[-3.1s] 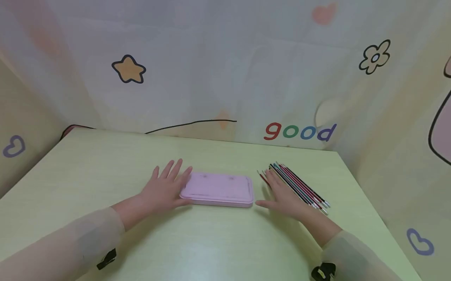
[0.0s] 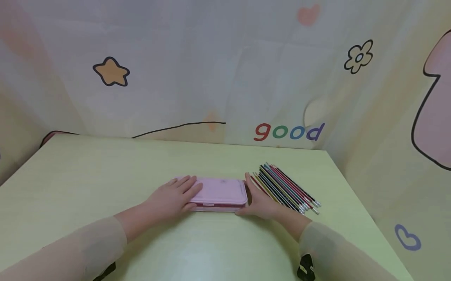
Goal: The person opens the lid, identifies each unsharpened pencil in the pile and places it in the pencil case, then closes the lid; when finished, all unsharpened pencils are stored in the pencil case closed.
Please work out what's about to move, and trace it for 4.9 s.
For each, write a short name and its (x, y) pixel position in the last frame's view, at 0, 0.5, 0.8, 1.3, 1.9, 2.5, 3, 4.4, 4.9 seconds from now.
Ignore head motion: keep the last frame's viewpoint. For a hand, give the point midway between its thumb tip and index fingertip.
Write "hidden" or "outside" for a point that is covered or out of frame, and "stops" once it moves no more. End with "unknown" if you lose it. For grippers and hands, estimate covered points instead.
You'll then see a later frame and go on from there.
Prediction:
pink pencil case: (211, 194) (209, 194) (209, 194) (209, 190) (209, 185) stops
left hand: (203, 191) (181, 181) (181, 169) (180, 163) (181, 158) (183, 156) (192, 169) unknown
right hand: (241, 188) (240, 187) (241, 188) (239, 187) (242, 188) (242, 188) (243, 189) (242, 190) (259, 182)

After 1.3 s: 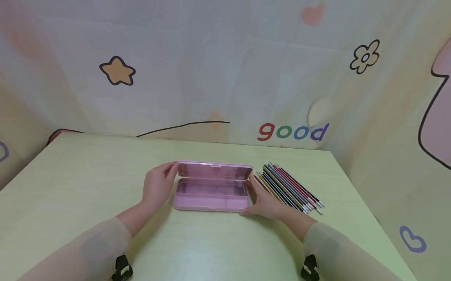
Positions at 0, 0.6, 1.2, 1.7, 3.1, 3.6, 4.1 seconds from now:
left hand: (184, 162) (185, 157) (188, 155) (196, 168) unknown
right hand: (243, 187) (246, 187) (245, 188) (246, 189) (246, 189) (263, 181) (298, 180)

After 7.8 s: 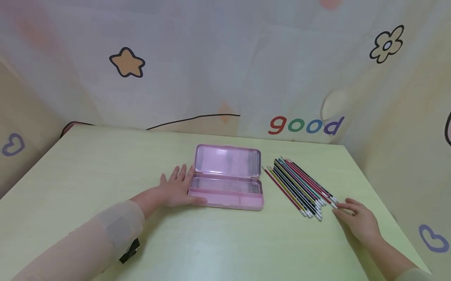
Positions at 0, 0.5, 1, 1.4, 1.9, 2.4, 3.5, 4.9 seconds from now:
red unsharpened pencil: (311, 183) (311, 182) (317, 183) (324, 178) (312, 173) (293, 174) (249, 175) (244, 173)
right hand: (330, 203) (330, 202) (336, 195) (346, 188) (337, 182) (322, 181) (280, 173) (276, 170)

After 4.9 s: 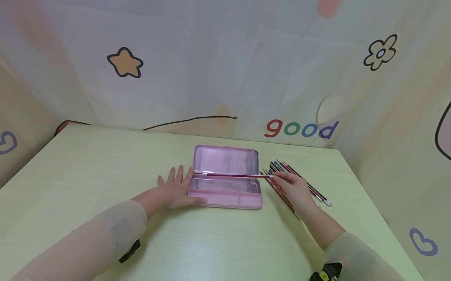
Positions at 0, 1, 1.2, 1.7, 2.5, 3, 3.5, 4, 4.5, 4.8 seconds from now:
red unsharpened pencil: (240, 176) (235, 178) (235, 179) (234, 182) (230, 186) (228, 188) (224, 182) stops
right hand: (272, 173) (267, 174) (267, 175) (266, 176) (261, 178) (258, 183) (256, 184) (269, 182) (293, 183) (302, 185)

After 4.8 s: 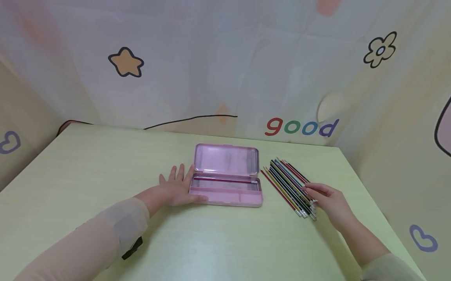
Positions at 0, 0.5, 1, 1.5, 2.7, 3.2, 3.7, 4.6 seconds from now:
teal unsharpened pencil: (296, 180) (296, 180) (296, 180) (298, 181) (307, 180) (299, 172) (279, 173) (255, 175)
right hand: (303, 183) (315, 191) (317, 197) (315, 197) (323, 190) (323, 182) (307, 181) (285, 178)

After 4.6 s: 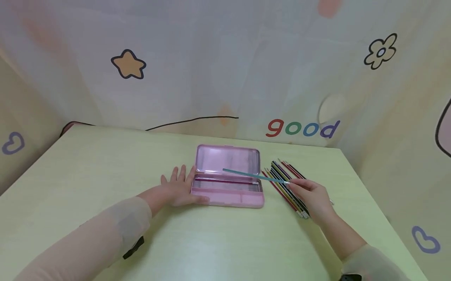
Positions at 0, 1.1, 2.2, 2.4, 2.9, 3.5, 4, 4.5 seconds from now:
teal unsharpened pencil: (256, 176) (244, 175) (228, 181) (228, 181) stops
right hand: (286, 179) (274, 176) (259, 178) (259, 178) (259, 179) (269, 176) (291, 180) (308, 189)

